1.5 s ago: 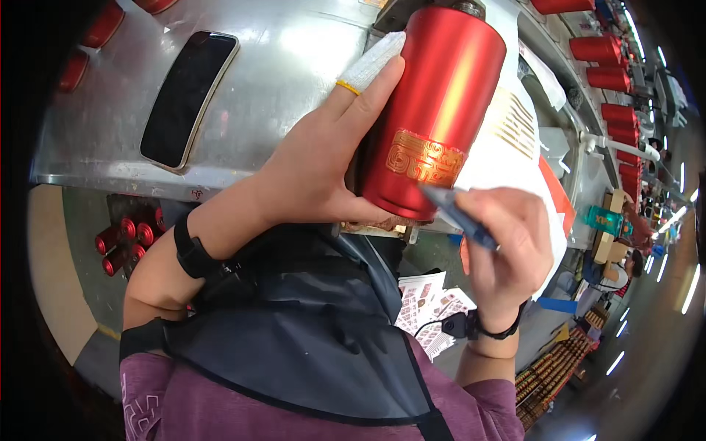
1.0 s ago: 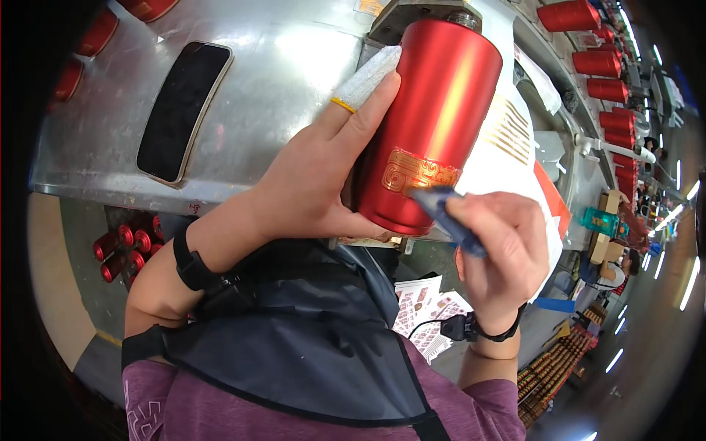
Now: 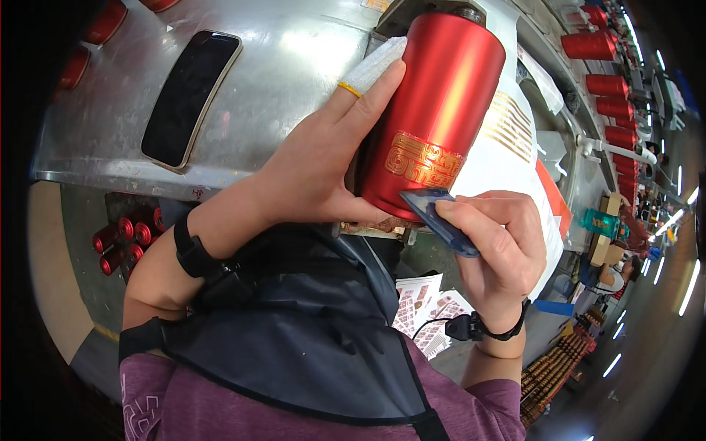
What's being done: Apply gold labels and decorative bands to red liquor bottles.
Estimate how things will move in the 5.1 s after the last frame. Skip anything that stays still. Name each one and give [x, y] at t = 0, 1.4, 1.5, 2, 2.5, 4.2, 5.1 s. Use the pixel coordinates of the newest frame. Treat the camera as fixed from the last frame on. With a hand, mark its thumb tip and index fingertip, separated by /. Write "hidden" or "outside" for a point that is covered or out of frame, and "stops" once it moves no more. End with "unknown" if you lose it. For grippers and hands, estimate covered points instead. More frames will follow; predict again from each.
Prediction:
dark blue plastic scraper: [440, 220] [462, 189] [443, 198] [465, 194] [464, 196] [459, 178] [461, 192]
left hand: [391, 214]/[400, 59] [405, 209]/[438, 99] [405, 209]/[438, 99] [394, 203]/[424, 89] [390, 199]/[411, 85] [385, 211]/[391, 65] [370, 198]/[386, 63]
right hand: [452, 233]/[444, 203] [457, 218]/[444, 167] [463, 214]/[447, 164] [460, 222]/[456, 178] [457, 210]/[461, 178] [472, 184]/[470, 154] [456, 204]/[466, 176]

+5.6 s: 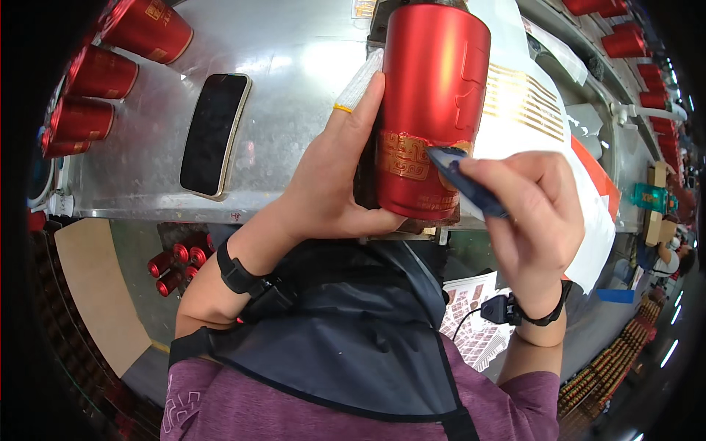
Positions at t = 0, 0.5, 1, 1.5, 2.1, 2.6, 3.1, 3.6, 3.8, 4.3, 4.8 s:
red liquor bottle: [431, 108] [438, 109] [439, 103] [439, 110] [440, 110] [438, 110] [436, 108] [436, 108] [437, 108] [445, 119] [448, 117]
dark blue plastic scraper: [467, 181] [460, 195] [431, 224] [461, 213] [483, 178] [469, 223] [449, 224] [448, 225] [458, 237] [472, 228] [502, 213]
left hand: [399, 207]/[382, 74] [407, 217]/[380, 76] [416, 218]/[391, 75] [408, 210]/[386, 78] [410, 219]/[390, 78] [428, 217]/[423, 83] [429, 200]/[441, 88] [425, 191]/[440, 94] [427, 196]/[439, 98] [423, 197]/[422, 88] [417, 208]/[417, 91]
right hand: [481, 199]/[474, 165] [479, 210]/[461, 172] [454, 234]/[428, 208] [482, 224]/[457, 192] [495, 192]/[480, 154] [477, 243]/[462, 209] [460, 256]/[435, 209] [463, 253]/[439, 211] [471, 255]/[448, 218] [474, 237]/[466, 209] [481, 215]/[495, 194]

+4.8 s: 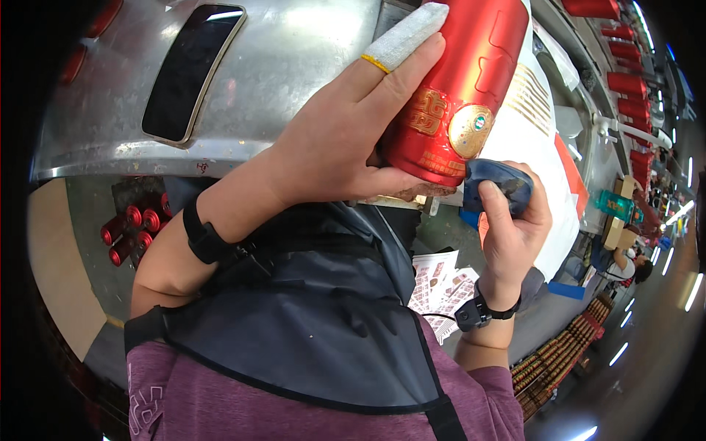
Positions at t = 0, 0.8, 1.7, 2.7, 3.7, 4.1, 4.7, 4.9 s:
red liquor bottle: [457, 84] [454, 78] [459, 73] [464, 75] [458, 75] [460, 77] [436, 73] [430, 68]
dark blue plastic scraper: [496, 187] [507, 187] [486, 156] [473, 177] [526, 138] [511, 141] [505, 181] [483, 164]
left hand: [403, 172]/[433, 50] [399, 167]/[416, 35] [416, 174]/[437, 54] [426, 177]/[455, 63] [411, 171]/[432, 45] [413, 173]/[436, 48] [385, 164]/[393, 39] [380, 159]/[393, 37]
right hand: [474, 187]/[490, 168] [491, 188]/[507, 172] [492, 180]/[488, 130] [487, 201]/[474, 149] [524, 150]/[521, 109] [487, 152]/[496, 126] [491, 189]/[515, 164] [482, 175]/[494, 144]

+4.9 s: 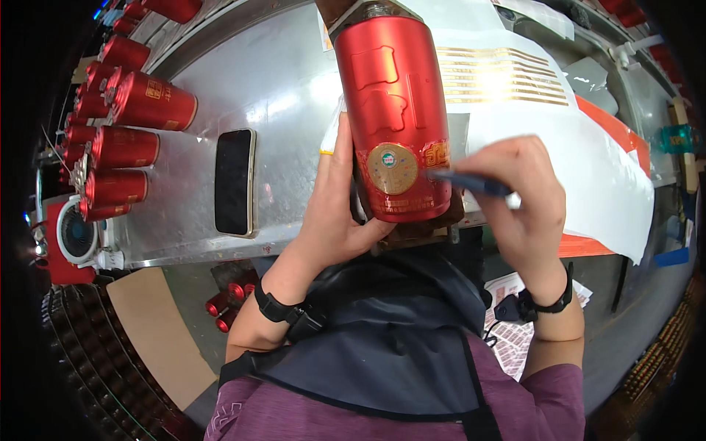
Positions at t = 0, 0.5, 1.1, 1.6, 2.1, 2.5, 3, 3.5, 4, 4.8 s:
red liquor bottle: [394, 116] [387, 118] [381, 119] [381, 116] [378, 117] [395, 117] [397, 114] [393, 117] [409, 113] hidden
dark blue plastic scraper: [469, 182] [438, 203] [436, 196] [441, 194] [438, 176] [496, 200] [469, 239] [466, 222] [460, 237] [455, 218]
left hand: [397, 208]/[343, 113] [390, 216]/[363, 127] [389, 209]/[381, 142] [416, 208]/[331, 96] [411, 204]/[395, 133] [402, 194]/[348, 107] [418, 207]/[354, 101] [425, 205]/[384, 107] [432, 192]/[436, 121] unknown
right hand: [480, 190]/[462, 161] [462, 198]/[443, 176] [469, 187]/[453, 161] [464, 188]/[453, 164] [460, 175]/[447, 150] [488, 205]/[483, 182] [473, 242]/[456, 222] [473, 230]/[452, 204] [471, 240]/[443, 213] [466, 232]/[438, 202]

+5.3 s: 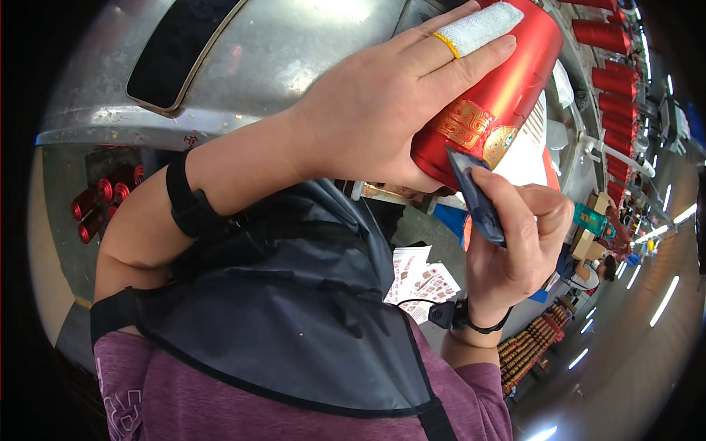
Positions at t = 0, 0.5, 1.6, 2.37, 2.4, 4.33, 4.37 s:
red liquor bottle: hidden hidden [487, 89] [491, 99] [488, 99] [451, 71] [447, 71]
dark blue plastic scraper: [477, 197] [495, 194] [492, 199] [496, 196] [495, 190] [484, 231] [486, 231]
right hand: [467, 209]/[485, 177] [499, 173]/[512, 159] [480, 199]/[492, 171] [481, 194]/[507, 173] [481, 192]/[505, 171] [506, 211]/[487, 207] [510, 210]/[491, 208]

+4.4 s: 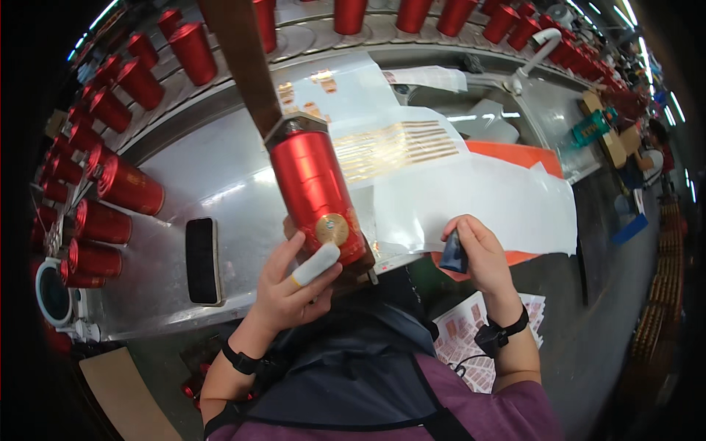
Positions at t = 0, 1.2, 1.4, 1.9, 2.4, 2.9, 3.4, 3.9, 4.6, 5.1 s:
dark blue plastic scraper: [453, 252] [362, 120] [391, 119] [417, 105] [412, 109] [412, 103] [473, 129] [433, 137] [347, 146] [339, 145]
gold character decal: [325, 82] [322, 80] [333, 80] [354, 89] [361, 96] [371, 93] [435, 107] [284, 148] [233, 190] [238, 174]
left hand: [323, 288]/[336, 266] [337, 271]/[344, 233] [337, 271]/[340, 237] [334, 272]/[334, 228] [338, 273]/[326, 213] [338, 271]/[321, 206] [343, 267]/[283, 188] [339, 272]/[272, 179] [325, 188]/[271, 139] [325, 190]/[270, 139]
right hand: [457, 222]/[443, 234] [337, 102]/[329, 90] [364, 103]/[357, 94] [388, 94]/[398, 92] [389, 99]/[401, 93] [396, 82]/[404, 82] [459, 115]/[465, 114] [393, 109]/[389, 105] [300, 142]/[299, 135] [296, 136]/[292, 131]

